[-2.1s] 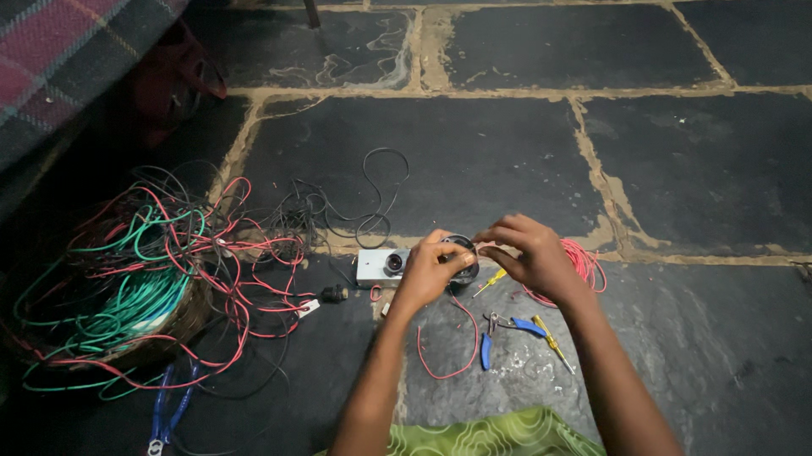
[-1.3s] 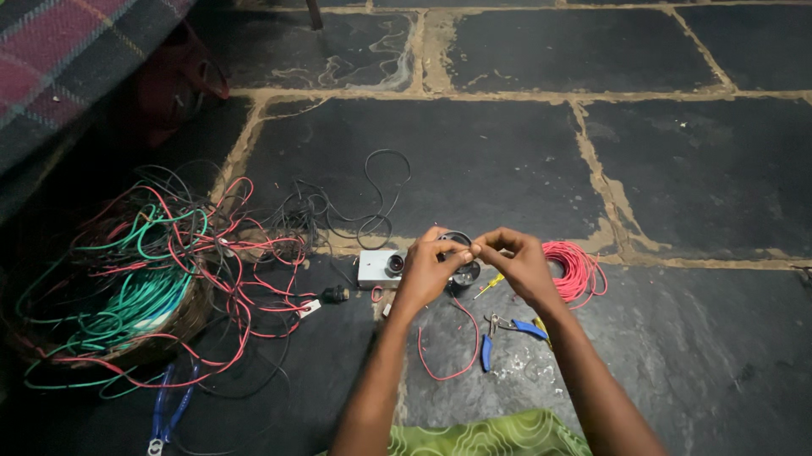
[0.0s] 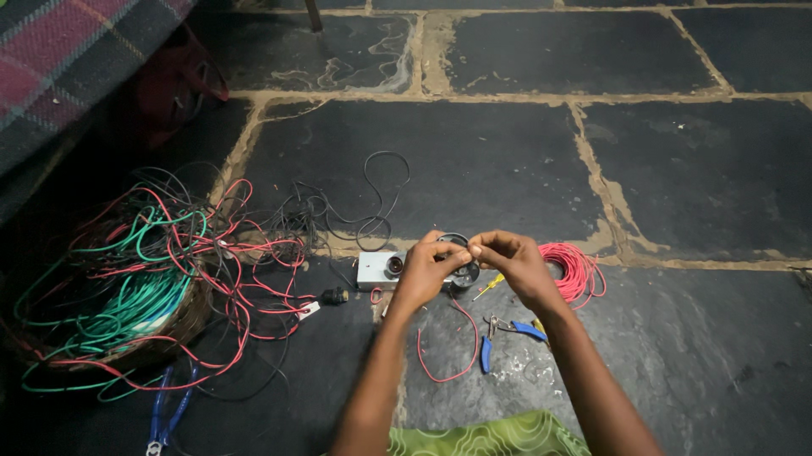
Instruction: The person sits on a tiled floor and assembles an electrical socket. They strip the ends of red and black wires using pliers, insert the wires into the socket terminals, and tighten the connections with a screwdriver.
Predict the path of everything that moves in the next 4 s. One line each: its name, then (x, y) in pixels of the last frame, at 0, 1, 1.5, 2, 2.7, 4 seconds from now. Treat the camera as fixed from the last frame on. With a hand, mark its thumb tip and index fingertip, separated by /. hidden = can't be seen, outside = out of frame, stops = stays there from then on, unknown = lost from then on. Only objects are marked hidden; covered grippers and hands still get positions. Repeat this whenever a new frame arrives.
right hand: (476, 249)/(471, 247) (479, 246)/(481, 247) (486, 254)/(480, 255) (478, 246)/(480, 251) (484, 247)/(476, 245) (490, 258)/(481, 243)

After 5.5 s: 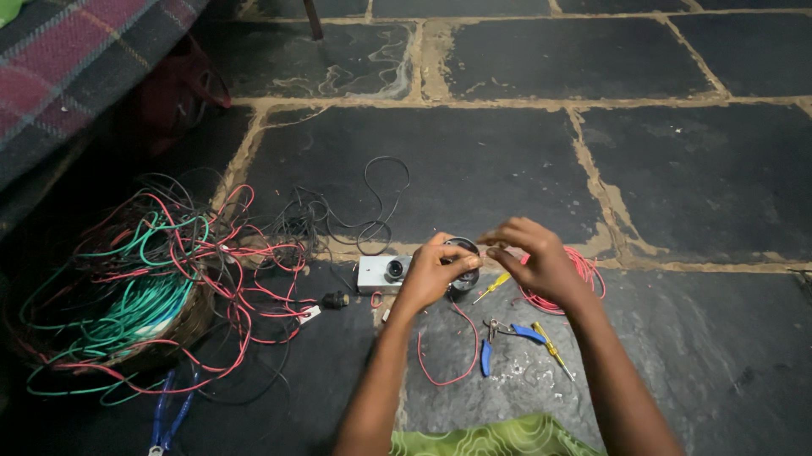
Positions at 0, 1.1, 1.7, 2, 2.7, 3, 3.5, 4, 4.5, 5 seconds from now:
round black socket housing: (461, 253) (457, 254) (452, 251) (451, 250) (444, 250) (445, 255) (440, 263) (408, 251) (397, 249) (399, 249)
left hand: (476, 263)/(476, 257) (471, 261)/(471, 257) (470, 258)/(465, 252) (468, 258)/(465, 252) (455, 270)/(452, 233) (464, 279)/(450, 237) (445, 274)/(444, 247) (426, 267)/(407, 232) (415, 265)/(393, 230) (418, 267)/(391, 229)
right hand: (490, 254)/(484, 241) (483, 255)/(479, 244) (483, 248)/(478, 257) (484, 248)/(483, 239) (486, 240)/(486, 243) (478, 247)/(475, 246) (506, 301)/(510, 301) (449, 321)/(447, 310) (438, 295)/(435, 284) (427, 287)/(426, 283)

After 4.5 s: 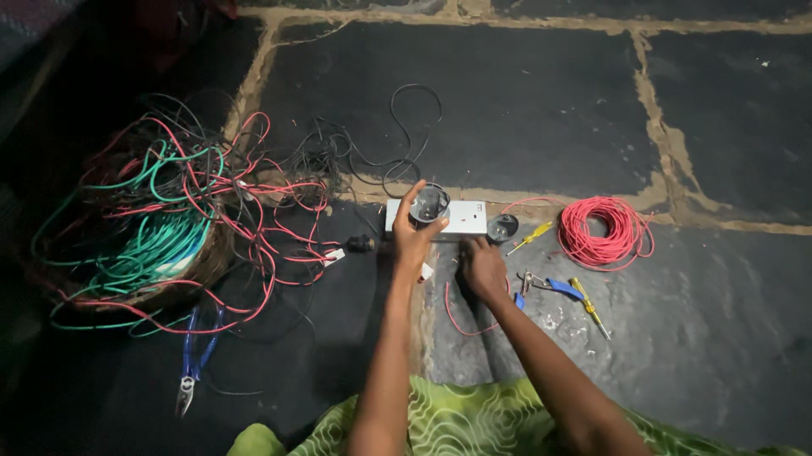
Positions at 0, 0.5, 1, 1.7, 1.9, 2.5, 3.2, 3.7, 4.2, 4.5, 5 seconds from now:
round black socket housing: (429, 205) (431, 205) (431, 208) (477, 207) (481, 206) (486, 203) stops
left hand: (448, 224)/(425, 184) (450, 226)/(423, 183) (452, 229)/(422, 185) (500, 228)/(466, 180) (506, 229)/(465, 177) (504, 229)/(465, 172) (497, 231)/(467, 175) (502, 224)/(466, 174) (503, 228)/(467, 173) (507, 227)/(466, 173) (501, 223)/(468, 174)
right hand: (466, 254)/(462, 242) (454, 244)/(452, 240) (453, 237)/(458, 238) (489, 220)/(483, 208) (489, 217)/(495, 200) (495, 221)/(491, 206) (495, 221)/(490, 211) (491, 222)/(489, 210) (494, 221)/(489, 210) (499, 220)/(491, 201) (492, 216)/(502, 206)

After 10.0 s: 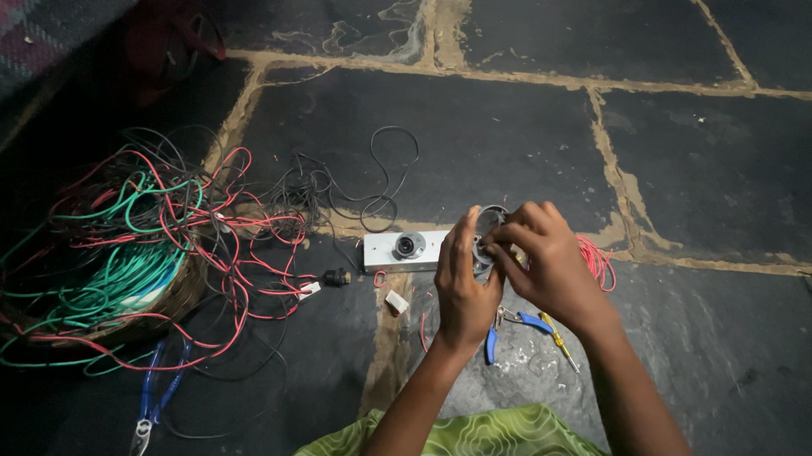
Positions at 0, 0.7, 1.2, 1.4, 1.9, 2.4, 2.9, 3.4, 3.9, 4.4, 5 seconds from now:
yellow tester screwdriver: hidden (514, 269) (514, 269) (510, 270) (506, 280) (606, 215) (643, 234) (629, 242) (604, 238) stops
left hand: (500, 256)/(471, 211) (498, 255)/(465, 208) (507, 253)/(458, 209) (503, 254)/(455, 210) (504, 251)/(456, 207) (507, 256)/(459, 210) (517, 257)/(464, 211) (520, 259)/(469, 211) stops
right hand: (490, 250)/(492, 239) (505, 239)/(504, 235) (541, 240)/(541, 235) (526, 274)/(518, 252) (522, 276)/(516, 266) (609, 206)/(604, 195) (621, 212)/(626, 177) (594, 223)/(599, 192) (579, 225)/(581, 196) (576, 227)/(576, 199) (569, 230)/(568, 200)

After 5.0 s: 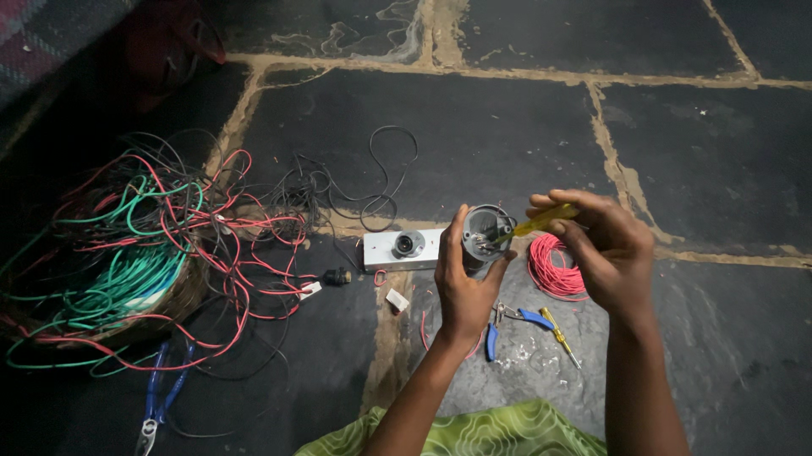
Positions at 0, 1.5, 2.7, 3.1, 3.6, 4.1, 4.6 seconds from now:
yellow tester screwdriver: (535, 224) (513, 226) (514, 221) (516, 223) (521, 221) (513, 225) (513, 226)
right hand: (556, 224)/(554, 194) (552, 222)/(539, 187) (556, 211)/(543, 188) (559, 210)/(544, 187) (563, 210)/(549, 187) (549, 214)/(541, 192) (542, 217)/(550, 202)

